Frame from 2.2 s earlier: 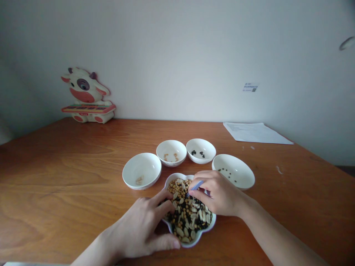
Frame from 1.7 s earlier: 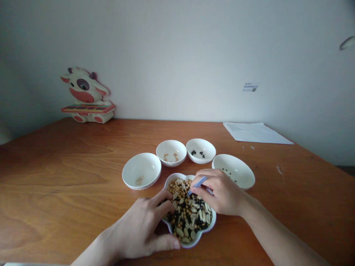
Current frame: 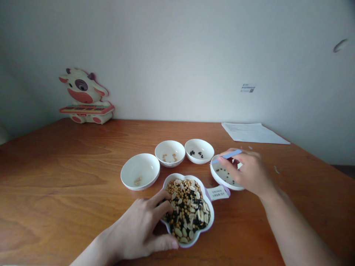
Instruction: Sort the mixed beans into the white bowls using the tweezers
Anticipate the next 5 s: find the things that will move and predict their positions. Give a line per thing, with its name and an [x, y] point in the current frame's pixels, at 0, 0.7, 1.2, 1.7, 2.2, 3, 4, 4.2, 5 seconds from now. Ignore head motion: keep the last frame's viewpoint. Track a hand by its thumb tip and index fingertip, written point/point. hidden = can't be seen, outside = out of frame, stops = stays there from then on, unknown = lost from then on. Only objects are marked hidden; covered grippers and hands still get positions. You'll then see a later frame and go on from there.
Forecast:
lavender tweezers: [228, 156] [195, 183] [193, 186] [193, 186] [193, 187] [195, 184] [236, 150] [216, 165] [201, 181]
left hand: [182, 248]/[175, 220] [184, 249]/[175, 219] [184, 249]/[176, 220] [185, 250]/[176, 220] [184, 248]/[176, 219] [184, 248]/[176, 220] [180, 246]/[174, 220] [181, 246]/[174, 221] [176, 229]/[170, 221]
right hand: [219, 159]/[221, 165] [189, 187]/[189, 193] [187, 190]/[187, 196] [186, 191]/[186, 196] [186, 191]/[187, 196] [189, 187]/[189, 192] [227, 154]/[232, 162] [210, 167]/[209, 170] [196, 185]/[196, 192]

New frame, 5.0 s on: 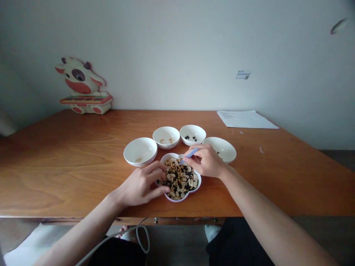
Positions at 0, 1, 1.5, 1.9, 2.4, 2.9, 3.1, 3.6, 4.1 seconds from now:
lavender tweezers: [190, 155] [186, 161] [186, 160] [190, 156] [189, 156] [187, 158] [193, 153] [224, 134] [223, 137]
left hand: [169, 188]/[165, 184] [169, 182]/[164, 186] [169, 182]/[164, 186] [169, 182]/[163, 186] [168, 183]/[163, 186] [169, 182]/[163, 186] [169, 183]/[162, 187] [172, 181]/[165, 186] [172, 181]/[168, 188]
right hand: [185, 158]/[186, 164] [181, 164]/[181, 167] [181, 163]/[182, 168] [184, 159]/[184, 163] [184, 160]/[184, 164] [182, 161]/[183, 165] [188, 156]/[188, 160] [218, 137]/[220, 142] [218, 141]/[223, 146]

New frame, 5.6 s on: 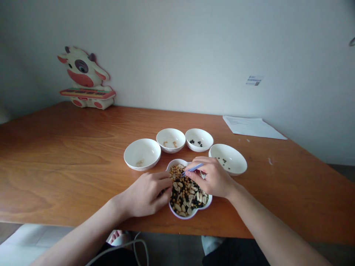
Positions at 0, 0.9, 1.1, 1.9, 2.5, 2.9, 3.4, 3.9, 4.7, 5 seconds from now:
lavender tweezers: [193, 169] [191, 171] [191, 171] [196, 166] [193, 170] [198, 161] stops
right hand: [187, 172]/[185, 175] [185, 174]/[185, 177] [185, 173]/[184, 177] [191, 169]/[189, 172] [187, 171]/[185, 174] [193, 163]/[191, 168] stops

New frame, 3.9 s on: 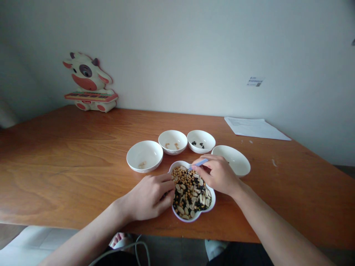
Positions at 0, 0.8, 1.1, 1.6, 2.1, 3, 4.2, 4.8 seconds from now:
lavender tweezers: [199, 164] [199, 164] [199, 165] [200, 164] [206, 161] stops
left hand: [175, 192]/[169, 201] [175, 193]/[170, 201] [175, 193]/[170, 201] [175, 193]/[170, 201] [175, 192]/[170, 201] [185, 224]/[173, 202] stops

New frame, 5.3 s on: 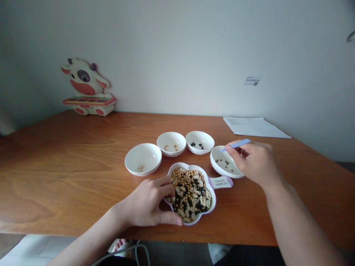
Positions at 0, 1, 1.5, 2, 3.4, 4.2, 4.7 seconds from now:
lavender tweezers: [237, 145] [198, 172] [199, 174] [196, 166] [196, 164] [168, 150] [197, 158]
right hand: [226, 148]/[226, 153] [192, 174]/[190, 178] [192, 177]/[191, 182] [190, 167]/[189, 172] [190, 165]/[188, 169] [162, 152]/[161, 158] [192, 159]/[190, 164]

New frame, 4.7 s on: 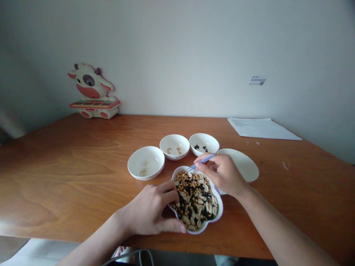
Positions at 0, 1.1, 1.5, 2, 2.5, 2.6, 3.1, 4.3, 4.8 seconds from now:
lavender tweezers: [201, 163] [193, 170] [194, 170] [194, 170] [200, 164] [202, 161] [194, 148] [194, 169] [195, 169]
right hand: [196, 164]/[194, 168] [189, 171]/[186, 175] [190, 170]/[187, 174] [190, 170]/[187, 174] [194, 164]/[192, 170] [197, 160]/[194, 164] [190, 147]/[187, 150] [190, 171]/[187, 175] [191, 170]/[190, 176]

